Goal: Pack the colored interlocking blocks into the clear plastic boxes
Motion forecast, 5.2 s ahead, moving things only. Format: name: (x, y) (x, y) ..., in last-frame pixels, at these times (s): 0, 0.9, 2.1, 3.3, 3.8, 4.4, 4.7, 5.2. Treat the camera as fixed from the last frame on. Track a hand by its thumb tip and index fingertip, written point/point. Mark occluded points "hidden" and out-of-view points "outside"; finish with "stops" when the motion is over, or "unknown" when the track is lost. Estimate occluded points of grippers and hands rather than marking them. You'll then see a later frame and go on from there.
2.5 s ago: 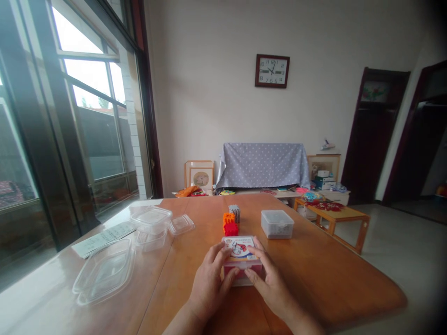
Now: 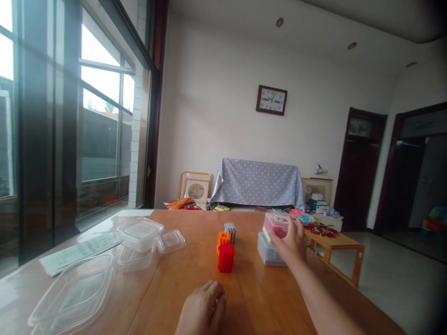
small square clear plastic container: (140, 234) (140, 234) (140, 234) (140, 234) (140, 234) (145, 237) (171, 231) (174, 233)
left hand: (224, 295)/(223, 306) (223, 294)/(222, 304) (168, 279)/(165, 275) (155, 270)/(152, 258) (155, 260)/(154, 252) (152, 246)/(154, 245) (172, 240)/(176, 237) (171, 245)/(174, 235)
right hand: (272, 231)/(289, 217) (273, 230)/(287, 218) (245, 274)/(246, 281) stops

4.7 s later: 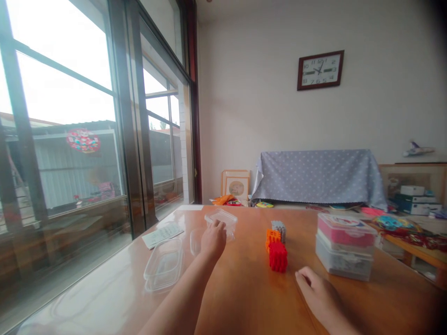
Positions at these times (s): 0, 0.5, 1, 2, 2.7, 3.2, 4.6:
rectangular clear plastic tub: (198, 242) (198, 242) (200, 244) (234, 276) (301, 299) (329, 300) (328, 296)
left hand: (224, 231)/(226, 228) (222, 235)/(224, 226) (212, 254)/(212, 249) (222, 258)/(220, 250) (286, 296)/(276, 277) (275, 274)/(265, 242) (278, 273)/(271, 250)
right hand: (298, 275)/(302, 286) (298, 273)/(303, 285) (299, 273)/(303, 285) (302, 271)/(304, 282) (327, 293)/(321, 284) (355, 292)/(346, 285) (354, 289)/(343, 278)

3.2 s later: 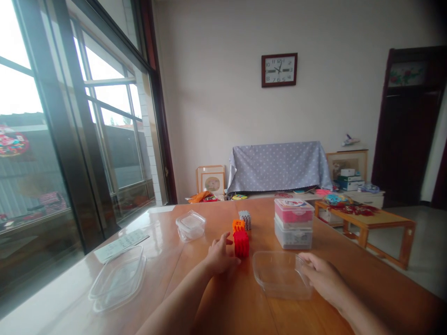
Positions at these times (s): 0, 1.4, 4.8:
rectangular clear plastic tub: (282, 274) (282, 269) (243, 269)
right hand: (298, 263)/(293, 258) (298, 260)/(292, 253) (259, 247)/(260, 252)

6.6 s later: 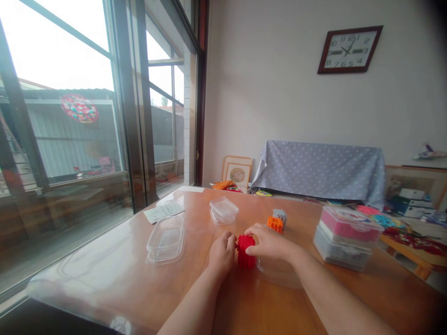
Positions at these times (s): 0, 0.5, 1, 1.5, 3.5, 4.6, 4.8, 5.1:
red interlocking block piece: (247, 241) (267, 242) (265, 262) stops
red interlocking block piece: hidden hidden hidden hidden hidden (247, 242) (248, 242) (271, 248)
right hand: (250, 251)/(246, 241) (269, 252)/(265, 240) (273, 267)/(267, 258) (268, 254)/(266, 254) (288, 267)/(290, 276) (251, 254)/(249, 242) (253, 251)/(250, 238) (279, 258)/(273, 246)

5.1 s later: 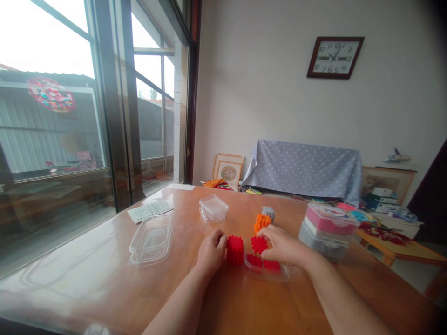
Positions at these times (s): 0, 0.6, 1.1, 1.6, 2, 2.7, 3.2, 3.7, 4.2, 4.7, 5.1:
red interlocking block piece: (259, 245) (270, 259) (270, 261) stops
red interlocking block piece: hidden hidden hidden (235, 242) (242, 238) (257, 260) (255, 259) (255, 259) (255, 259) (255, 259) (261, 262)
left hand: (224, 238)/(225, 243) (224, 238)/(226, 243) (224, 237)/(225, 243) (224, 239)/(225, 242) (223, 238)/(225, 242) (223, 239)/(225, 242) (223, 239)/(225, 242) (222, 237)/(223, 240) (224, 233)/(222, 233) (273, 250)/(280, 256) (271, 256)/(279, 266)
right hand: (266, 254)/(261, 243) (277, 257)/(271, 258) (274, 259)/(279, 268) (239, 250)/(234, 237) (246, 245)/(242, 237) (263, 254)/(260, 256) (261, 249)/(255, 244) (289, 232)/(284, 238) (284, 231)/(277, 241) (281, 247)/(274, 246) (282, 247)/(275, 246)

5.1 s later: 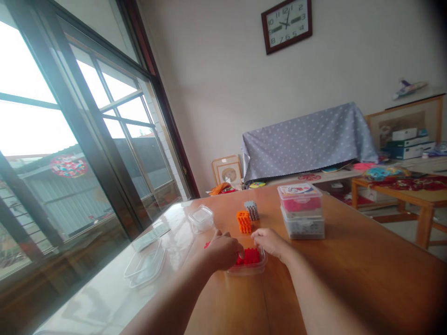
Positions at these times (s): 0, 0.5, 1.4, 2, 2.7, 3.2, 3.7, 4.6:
red interlocking block piece: (239, 261) (240, 262) (247, 266) hidden hidden (230, 263) stops
red interlocking block piece: hidden hidden hidden hidden hidden hidden (210, 249) (234, 242)
left hand: (235, 255)/(244, 262) (237, 256)/(242, 264) (244, 259)/(245, 268) (250, 257)/(242, 266) (251, 254)/(246, 266) (241, 243)/(239, 253) (205, 252)/(210, 237) (233, 252)/(233, 239)
right hand: (256, 241)/(251, 241) (255, 241)/(253, 244) (255, 240)/(254, 245) (257, 237)/(256, 241) (256, 238)/(257, 243) (254, 234)/(256, 242) (256, 225)/(257, 236) (257, 224)/(258, 237)

